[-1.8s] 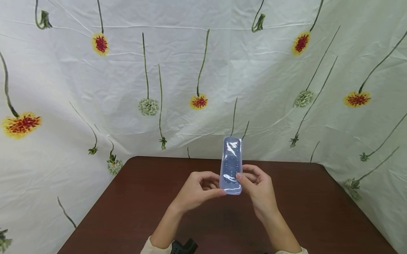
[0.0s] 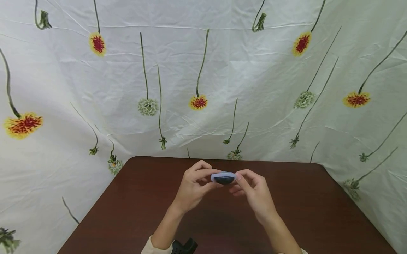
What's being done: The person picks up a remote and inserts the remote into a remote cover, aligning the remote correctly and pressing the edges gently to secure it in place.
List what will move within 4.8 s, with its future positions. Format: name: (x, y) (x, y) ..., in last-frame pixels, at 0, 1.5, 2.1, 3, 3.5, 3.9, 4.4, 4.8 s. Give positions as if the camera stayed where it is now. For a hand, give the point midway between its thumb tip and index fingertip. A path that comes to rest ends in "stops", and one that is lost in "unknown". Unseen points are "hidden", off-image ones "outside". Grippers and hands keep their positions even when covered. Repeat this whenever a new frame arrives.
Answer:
translucent blue remote cover: (224, 177) (225, 190) stops
left hand: (213, 179) (212, 179) (207, 176) (208, 178) (209, 172) (210, 172) (213, 178) (213, 177)
right hand: (225, 176) (217, 180) (217, 180) (216, 180) (216, 177) (217, 177) (215, 179) (225, 177)

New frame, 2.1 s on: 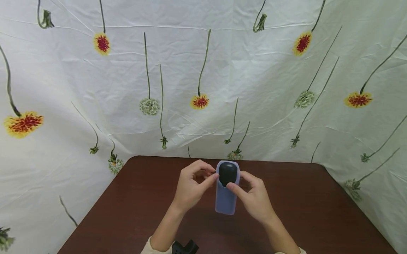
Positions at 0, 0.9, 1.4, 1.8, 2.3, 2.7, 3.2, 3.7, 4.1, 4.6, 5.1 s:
left hand: (209, 174) (210, 176) (211, 170) (212, 170) (215, 177) stops
right hand: (219, 179) (218, 178) (217, 176) (219, 175) (217, 178) (227, 176) (225, 181) (228, 179) stops

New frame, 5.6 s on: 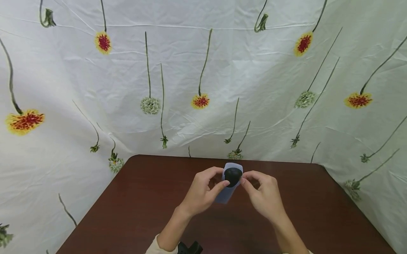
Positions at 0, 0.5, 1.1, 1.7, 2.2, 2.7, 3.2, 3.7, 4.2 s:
black remote control: (230, 182) (227, 178) (229, 181) (228, 182) (226, 181) (223, 179) (225, 177) (223, 179) (218, 183)
translucent blue remote cover: (229, 184) (226, 181) (229, 184) (228, 184) (227, 183) (224, 181) (226, 175) (225, 174) (221, 178)
left hand: (222, 178) (218, 175) (218, 175) (210, 168) (210, 173) (208, 173) (209, 172) (207, 177) (207, 177)
right hand: (232, 179) (229, 178) (226, 177) (223, 177) (221, 178) (219, 178) (220, 176) (218, 179) (215, 182)

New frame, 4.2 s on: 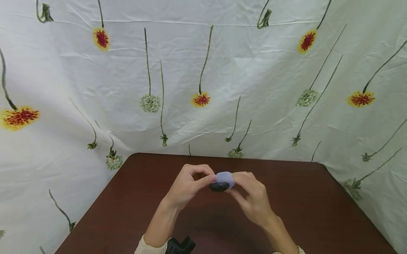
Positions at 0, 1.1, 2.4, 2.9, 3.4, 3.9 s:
black remote control: (221, 185) (219, 188) (223, 178) (227, 174) (223, 177) (223, 176)
left hand: (209, 179) (200, 185) (203, 173) (212, 170) stops
right hand: (218, 184) (214, 189) (218, 178) (221, 173) (219, 174) (227, 175)

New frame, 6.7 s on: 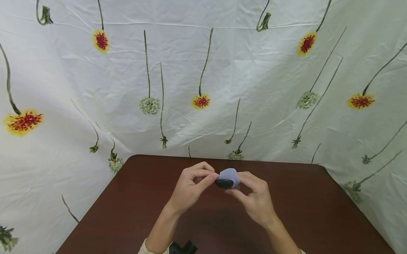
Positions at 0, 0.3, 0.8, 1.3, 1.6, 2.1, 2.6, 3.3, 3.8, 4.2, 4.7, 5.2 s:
translucent blue remote cover: (229, 178) (227, 178) (226, 177) (228, 176) (227, 181) (225, 180) (226, 182) (229, 179) (222, 181) (223, 185) (227, 189) (226, 190)
left hand: (210, 178) (209, 180) (207, 173) (209, 170) (214, 171) (217, 177) (219, 183) (221, 180) (217, 177) (218, 177) (217, 177) (216, 183)
right hand: (218, 184) (217, 185) (217, 182) (219, 178) (218, 179) (229, 175) (228, 182) (233, 177) (223, 181) (225, 174) (225, 174) (220, 181)

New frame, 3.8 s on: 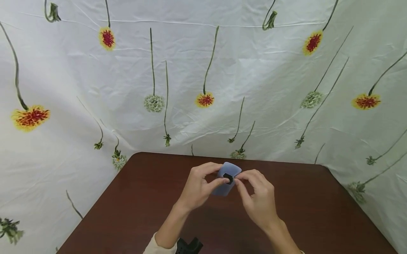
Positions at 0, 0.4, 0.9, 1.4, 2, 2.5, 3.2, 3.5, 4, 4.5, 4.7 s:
black remote control: (227, 179) (228, 182) (232, 186) (231, 187) (232, 189) (228, 184) (231, 171) (229, 170) (224, 179) (223, 185) (224, 190)
translucent blue remote cover: (226, 179) (228, 183) (231, 187) (230, 188) (231, 191) (228, 185) (231, 172) (229, 170) (224, 179) (223, 185) (224, 190)
left hand: (221, 175) (222, 175) (221, 175) (220, 181) (222, 181) (220, 178) (222, 181) (209, 165) (212, 178) (212, 183) (213, 186)
right hand: (227, 179) (229, 172) (229, 172) (224, 179) (227, 177) (232, 173) (229, 170) (225, 172) (219, 179) (218, 185) (219, 188)

